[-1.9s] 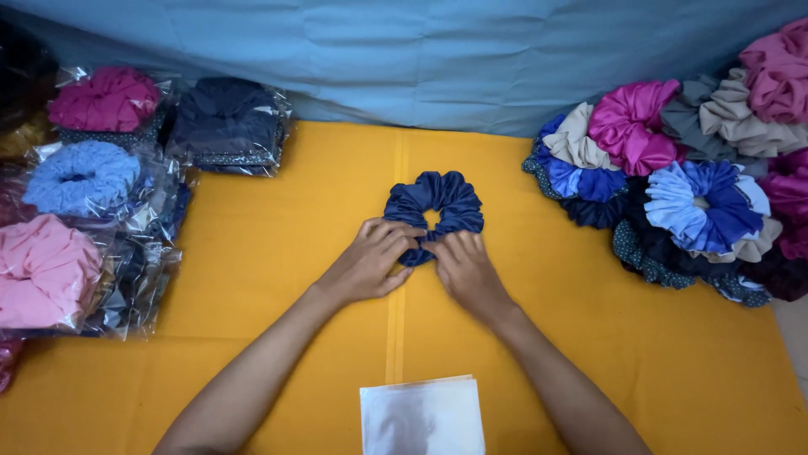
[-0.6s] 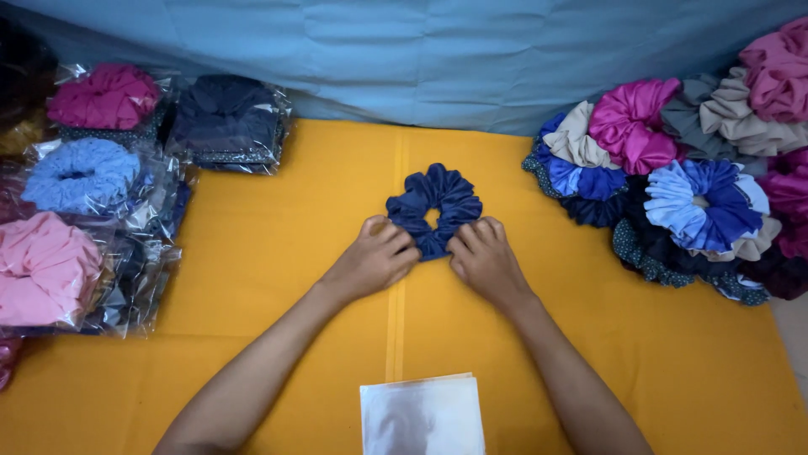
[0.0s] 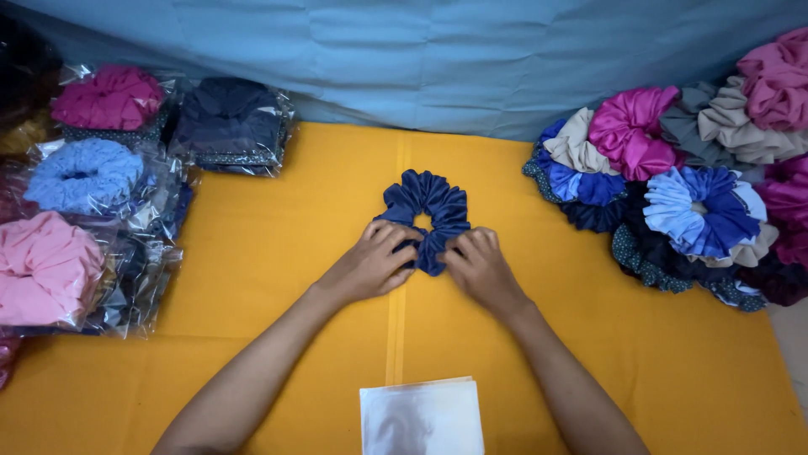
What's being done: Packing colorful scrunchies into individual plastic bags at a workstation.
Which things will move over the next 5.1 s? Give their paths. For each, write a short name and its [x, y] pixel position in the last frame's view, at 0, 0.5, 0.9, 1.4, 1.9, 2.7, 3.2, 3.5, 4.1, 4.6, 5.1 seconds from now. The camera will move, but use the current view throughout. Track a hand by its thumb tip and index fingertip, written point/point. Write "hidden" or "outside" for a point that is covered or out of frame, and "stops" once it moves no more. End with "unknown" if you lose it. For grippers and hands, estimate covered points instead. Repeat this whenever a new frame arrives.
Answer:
left hand: [412, 270]/[413, 258] [411, 263]/[405, 261] [417, 266]/[415, 253] [400, 255]/[416, 251] [407, 263]/[408, 252] [406, 258]/[407, 254] [396, 252]/[397, 248] [397, 249]/[400, 252] [406, 259]/[409, 240] [390, 245]/[400, 247] [398, 250]/[406, 242]
right hand: [447, 257]/[450, 262] [463, 253]/[464, 251] [435, 258]/[431, 251] [459, 246]/[461, 247] [426, 259]/[430, 256] [422, 270]/[430, 250] [451, 246]/[448, 249] [459, 242]/[455, 244] [426, 258]/[427, 253] [459, 240]/[457, 243] [433, 254]/[433, 254]

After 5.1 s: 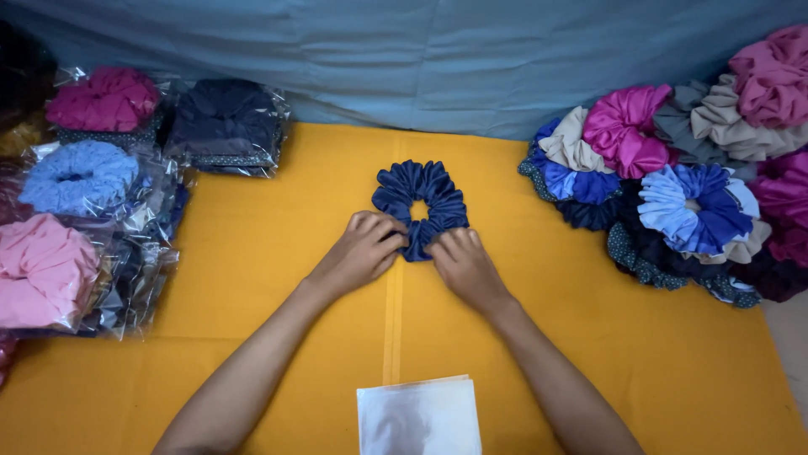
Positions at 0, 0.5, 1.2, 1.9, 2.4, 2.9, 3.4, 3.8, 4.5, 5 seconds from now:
left hand: [397, 251]/[405, 243] [394, 249]/[401, 249] [393, 244]/[400, 245] [405, 265]/[404, 238] [402, 255]/[405, 238] [410, 255]/[406, 252] [396, 251]/[402, 248] [397, 253]/[398, 243] [396, 258]/[404, 258] [399, 282]/[398, 283]
right hand: [432, 254]/[432, 254] [456, 243]/[457, 244] [449, 242]/[447, 247] [415, 259]/[415, 241] [439, 245]/[443, 248] [426, 254]/[419, 236] [450, 246]/[447, 251] [423, 270]/[435, 254] [427, 262]/[427, 259] [446, 257]/[431, 251]

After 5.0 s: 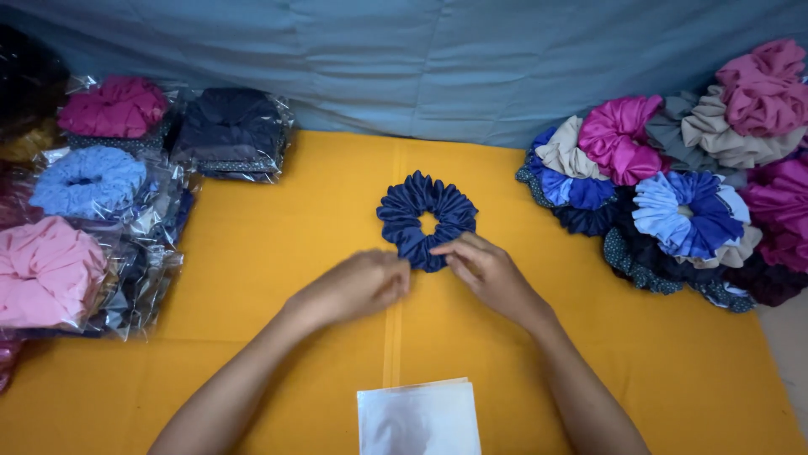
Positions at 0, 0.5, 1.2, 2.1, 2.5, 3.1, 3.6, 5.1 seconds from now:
navy blue satin scrunchie: [427, 222] [427, 223] [427, 223] [429, 222] [476, 229] [527, 274] [491, 289] [454, 311]
clear plastic bag: hidden [416, 420] [416, 411] [383, 298] [390, 277] [428, 241] [422, 240] [425, 227]
left hand: [403, 286]/[402, 288] [393, 395]/[399, 367] [393, 371]/[395, 366] [363, 247]/[364, 249] [370, 223]/[376, 215] [406, 211]/[410, 204] [420, 272]/[418, 260] [422, 262]/[444, 251]
right hand: [449, 263]/[435, 256] [445, 388]/[438, 367] [452, 359]/[443, 359] [425, 221]/[387, 232] [472, 222]/[445, 211] [531, 264]/[510, 240] [495, 279]/[477, 253] [459, 295]/[437, 275]

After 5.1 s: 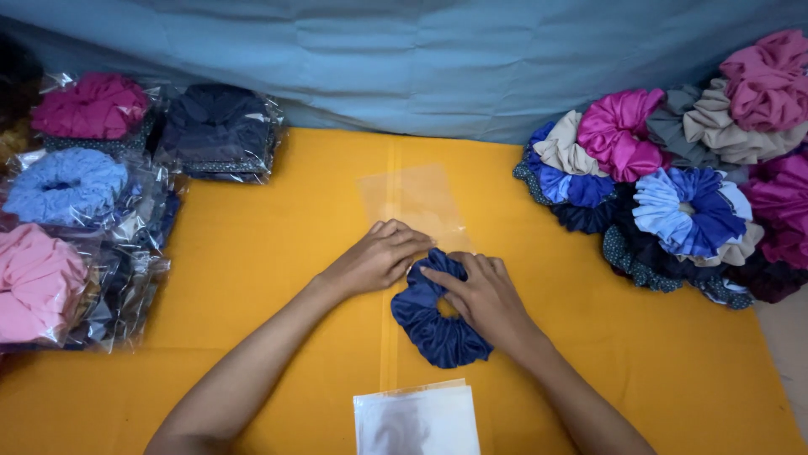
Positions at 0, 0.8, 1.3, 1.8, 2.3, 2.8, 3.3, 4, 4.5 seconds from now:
navy blue satin scrunchie: [443, 310] [442, 273] [438, 259] [440, 254] [437, 242] [430, 234] [428, 232] [428, 223] [425, 219]
clear plastic bag: [414, 224] [414, 211] [426, 210] stops
left hand: [411, 260]/[433, 248] [396, 270]/[441, 243] [399, 247]/[410, 204] [389, 240]/[396, 208] [398, 238]/[398, 205] [400, 235]/[395, 207] [396, 225]/[386, 208] [395, 234]/[388, 204] [394, 228]/[384, 204]
right hand: [448, 293]/[426, 272] [444, 255]/[456, 241] [449, 239]/[452, 211] [417, 278]/[409, 254] [412, 259]/[409, 233] [447, 227]/[435, 222] [453, 231]/[467, 204] [462, 230]/[467, 198] [455, 221]/[465, 209]

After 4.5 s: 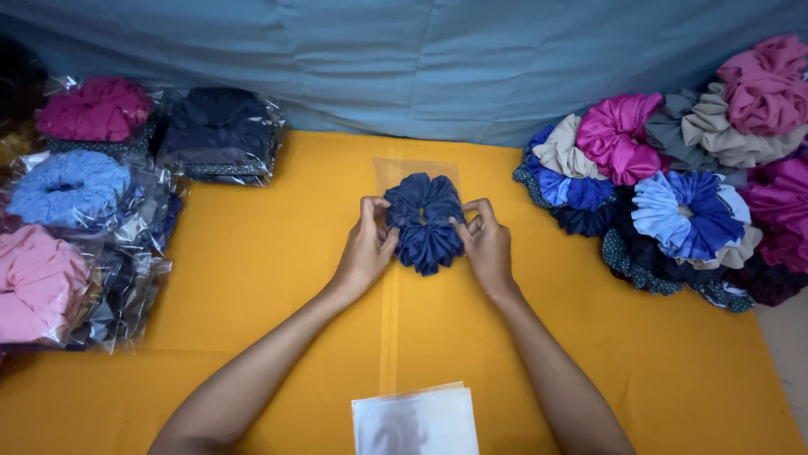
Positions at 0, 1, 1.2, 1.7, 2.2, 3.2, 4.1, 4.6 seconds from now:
navy blue satin scrunchie: [424, 222] [430, 224] [430, 216] [426, 214] [422, 211] [419, 196] [426, 239] [430, 242]
clear plastic bag: [422, 211] [428, 216] [428, 215] [426, 213] [422, 215] [419, 211] [426, 253] [430, 258]
left hand: [393, 232]/[384, 208] [407, 240]/[408, 217] [405, 240]/[408, 217] [399, 247]/[408, 215] [419, 302]/[419, 272] [427, 300]/[418, 269] [441, 351]/[435, 315] [439, 222]/[451, 211]
right hand: [454, 224]/[464, 212] [419, 248]/[415, 229] [414, 232]/[413, 212] [415, 232]/[413, 210] [400, 234]/[394, 217] [399, 206]/[388, 183] [405, 252]/[395, 227] [403, 266]/[397, 237]

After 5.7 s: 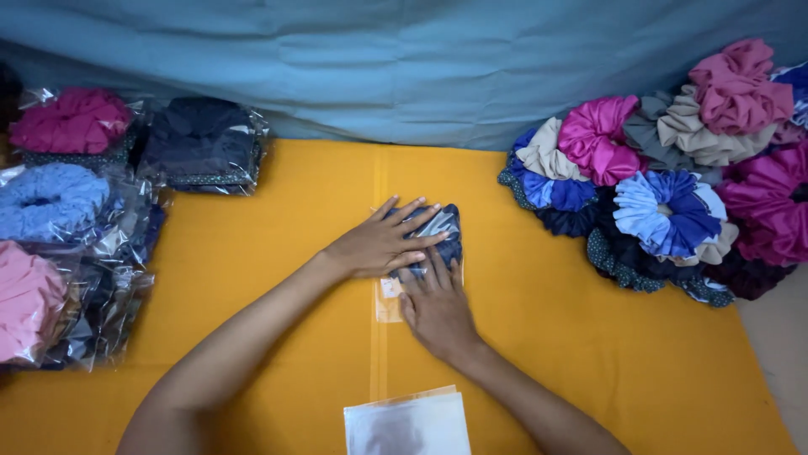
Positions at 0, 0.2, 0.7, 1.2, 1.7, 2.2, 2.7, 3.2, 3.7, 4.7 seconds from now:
left hand: [423, 257]/[446, 238] [429, 258]/[447, 241] [432, 257]/[445, 241] [429, 261]/[452, 244] [431, 267]/[457, 249] [431, 267]/[454, 254] [438, 278]/[456, 255] [432, 281]/[455, 263] [432, 281]/[453, 263] [387, 300]/[391, 286]
right hand: [403, 297]/[399, 270] [403, 305]/[405, 261] [399, 299]/[396, 278] [403, 319]/[404, 282] [395, 310]/[405, 279] [407, 329]/[410, 294] [471, 275]/[476, 257] [473, 279]/[465, 270] [462, 292]/[459, 288] [464, 273]/[463, 266]

